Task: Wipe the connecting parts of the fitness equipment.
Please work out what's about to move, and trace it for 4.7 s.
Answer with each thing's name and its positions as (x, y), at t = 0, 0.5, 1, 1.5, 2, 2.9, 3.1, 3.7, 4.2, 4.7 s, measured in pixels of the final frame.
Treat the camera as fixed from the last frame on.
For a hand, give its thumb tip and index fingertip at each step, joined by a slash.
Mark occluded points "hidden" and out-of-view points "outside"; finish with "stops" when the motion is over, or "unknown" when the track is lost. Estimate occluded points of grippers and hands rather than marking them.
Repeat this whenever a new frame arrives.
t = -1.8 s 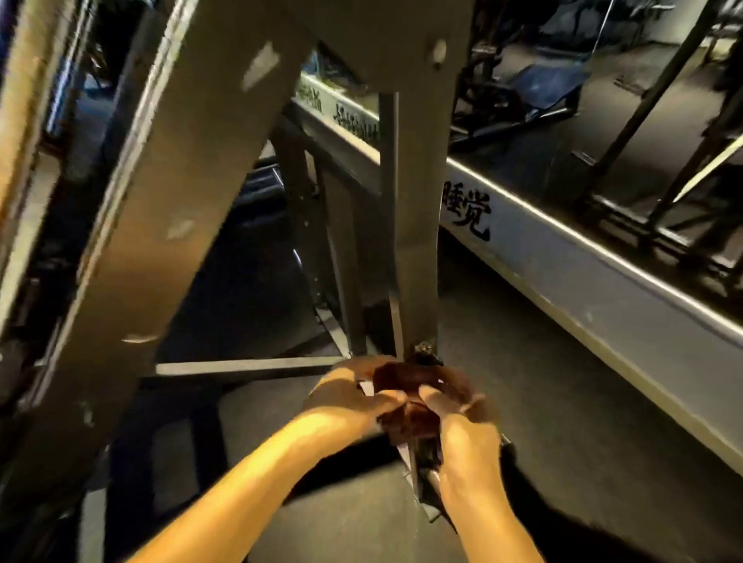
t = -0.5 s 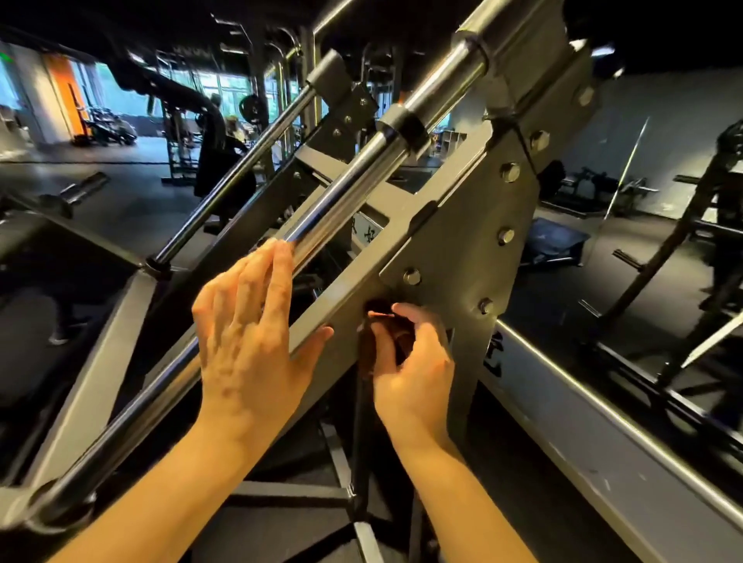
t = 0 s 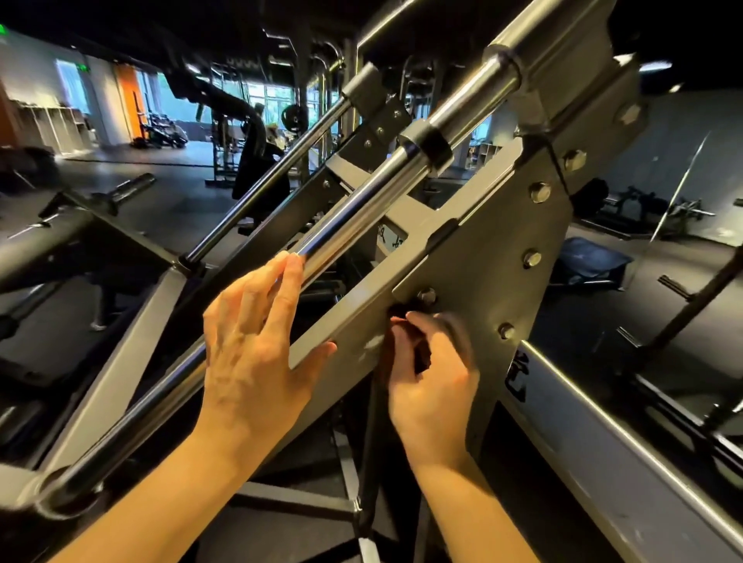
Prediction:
reddish-brown cleaning cloth: (409, 346) (358, 393) (356, 401) (389, 364) (380, 363) (334, 402) (434, 357) (265, 441) (273, 454) (269, 450)
left hand: (326, 337)/(287, 257) (325, 341)/(287, 259) (298, 367)/(260, 278) (299, 367)/(263, 278) (300, 365)/(262, 277) (298, 367)/(263, 279) (288, 374)/(260, 280) (221, 439)/(190, 348) (216, 448)/(176, 356) (213, 439)/(172, 359)
right hand: (402, 330)/(406, 311) (346, 376)/(346, 362) (350, 380)/(350, 366) (390, 339)/(400, 328) (371, 344)/(378, 332) (331, 380)/(333, 368) (436, 325)/(463, 305) (256, 447)/(262, 426) (272, 447)/(282, 431) (267, 442)/(273, 427)

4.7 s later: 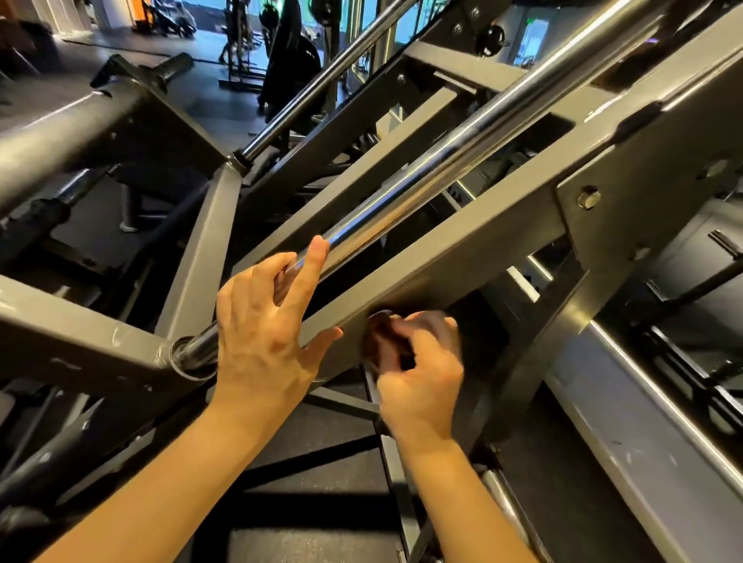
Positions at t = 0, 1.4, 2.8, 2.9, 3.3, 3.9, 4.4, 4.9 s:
reddish-brown cleaning cloth: (387, 342) (354, 373) (373, 412) (360, 416) (348, 393) (340, 393) (354, 391) (339, 402)
left hand: (334, 326)/(307, 240) (337, 322)/(307, 242) (364, 403)/(354, 385) (343, 403)/(339, 393) (325, 379)/(310, 373) (309, 384)/(299, 381) (336, 375)/(321, 374) (303, 392)/(297, 390)
right hand: (384, 335)/(389, 322) (363, 354)/(370, 347) (386, 393)/(377, 385) (398, 369)/(388, 359) (402, 318)/(381, 293) (390, 322)/(374, 279) (384, 326)/(367, 282) (384, 324)/(367, 284)

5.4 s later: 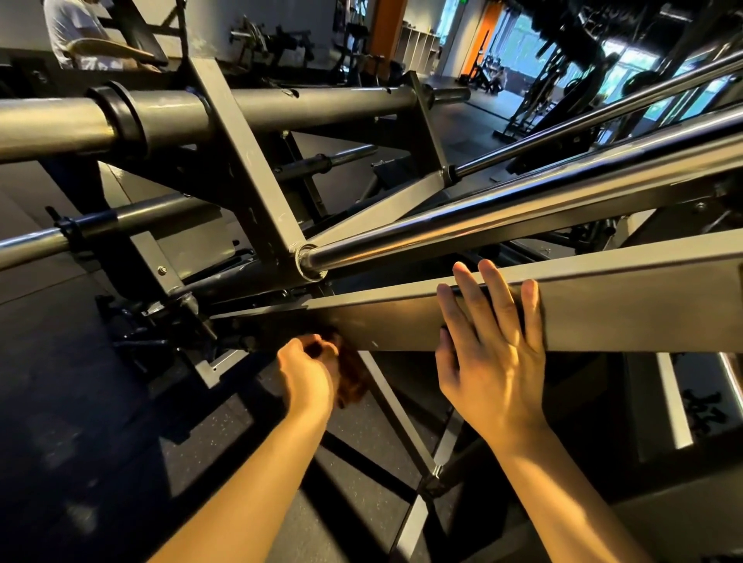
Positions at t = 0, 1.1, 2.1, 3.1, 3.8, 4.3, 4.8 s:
reddish-brown cleaning cloth: (345, 371) (391, 368) (298, 358) (325, 363) (303, 369) (251, 343) (281, 350)
left hand: (333, 336)/(328, 334) (367, 333)/(356, 327) (282, 332)/(280, 332) (299, 339)/(301, 333) (289, 344)/(283, 343) (241, 315)/(228, 317) (272, 328)/(261, 326)
right hand: (449, 325)/(454, 273) (436, 332)/(439, 282) (388, 352)/(387, 306) (378, 350)/(381, 307) (370, 350)/(373, 313) (342, 351)/(337, 334) (335, 348)/(333, 334)

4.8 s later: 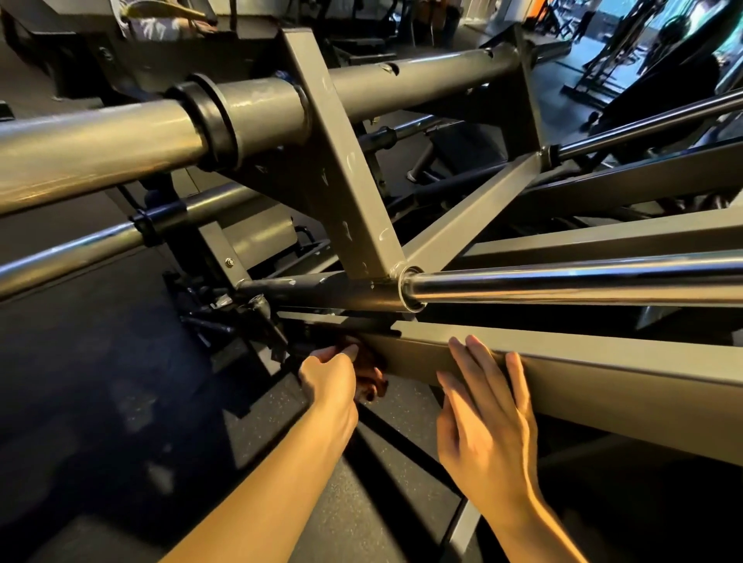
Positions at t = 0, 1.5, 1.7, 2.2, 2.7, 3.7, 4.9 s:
reddish-brown cleaning cloth: (363, 374) (350, 380) (372, 393) (339, 327) (354, 301) (351, 267) (347, 276)
left hand: (354, 349)/(341, 345) (347, 371)/(333, 365) (358, 384)/(354, 375) (332, 294)/(330, 281) (349, 265)/(355, 277) (356, 245)/(350, 236) (343, 246)/(342, 239)
right hand: (445, 401)/(437, 377) (434, 414)/(426, 387) (434, 415)/(425, 392) (414, 356)/(399, 327) (386, 224)/(385, 197) (405, 220)/(391, 201) (400, 220)/(391, 201)

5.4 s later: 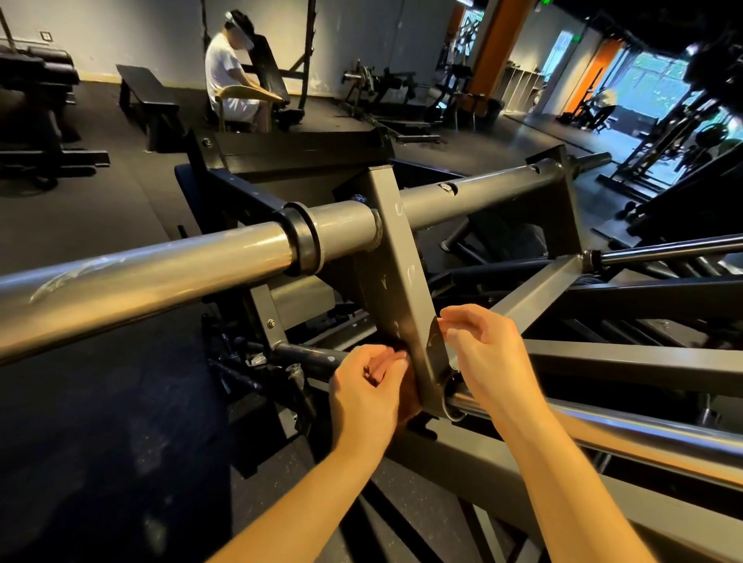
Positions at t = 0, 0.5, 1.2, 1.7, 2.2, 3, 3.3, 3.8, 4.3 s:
reddish-brown cleaning cloth: (401, 385) (379, 335) (395, 362) (380, 307) (364, 298) (391, 379) (416, 351) (443, 322) (435, 305)
left hand: (404, 352)/(401, 348) (385, 314)/(382, 304) (404, 342)/(403, 331) (380, 282)/(375, 275) (357, 268)/(351, 265) (406, 346)/(403, 347) (445, 309)/(442, 298) (398, 269)/(386, 201) (407, 249)/(378, 153)
right hand: (450, 326)/(442, 307) (447, 323)/(444, 304) (446, 326)/(440, 307) (447, 327)/(439, 308) (448, 326)/(442, 305) (438, 333)/(441, 304) (433, 342)/(433, 315) (436, 322)/(447, 308) (426, 297)/(430, 300)

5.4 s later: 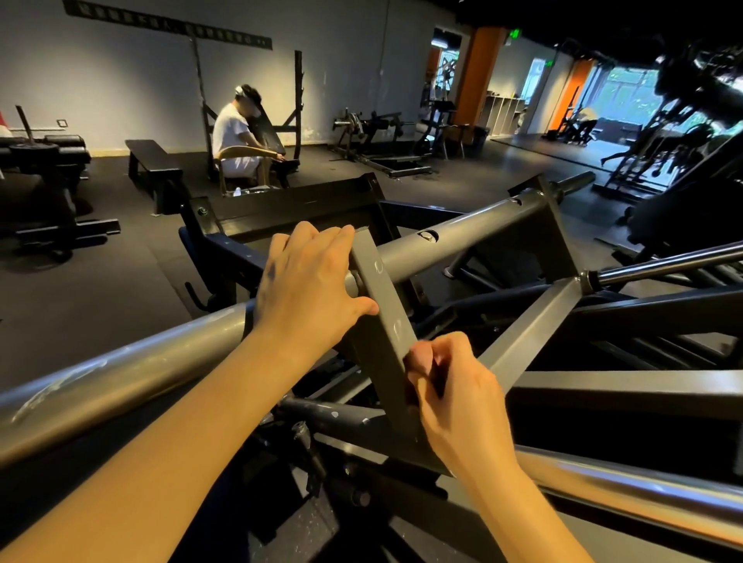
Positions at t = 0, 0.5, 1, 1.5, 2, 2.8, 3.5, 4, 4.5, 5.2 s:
reddish-brown cleaning cloth: (421, 367) (400, 337) (393, 310) (382, 270) (392, 293) (365, 243) (372, 294) (411, 359) (329, 289) (320, 309)
left hand: (383, 300)/(352, 223) (382, 297)/(351, 222) (379, 293)/(352, 223) (355, 278)/(348, 219) (355, 275)/(355, 222) (342, 269)/(353, 222) (344, 310)/(324, 251) (333, 327)/(313, 273) (316, 326)/(292, 281) (305, 328)/(286, 296)
right hand: (405, 372)/(418, 351) (392, 342)/(388, 327) (387, 320)/(379, 308) (380, 284)/(374, 264) (384, 328)/(382, 301) (360, 279)/(353, 248) (381, 285)/(378, 262) (424, 351)/(422, 326) (343, 287)/(333, 253) (305, 280)/(315, 272)

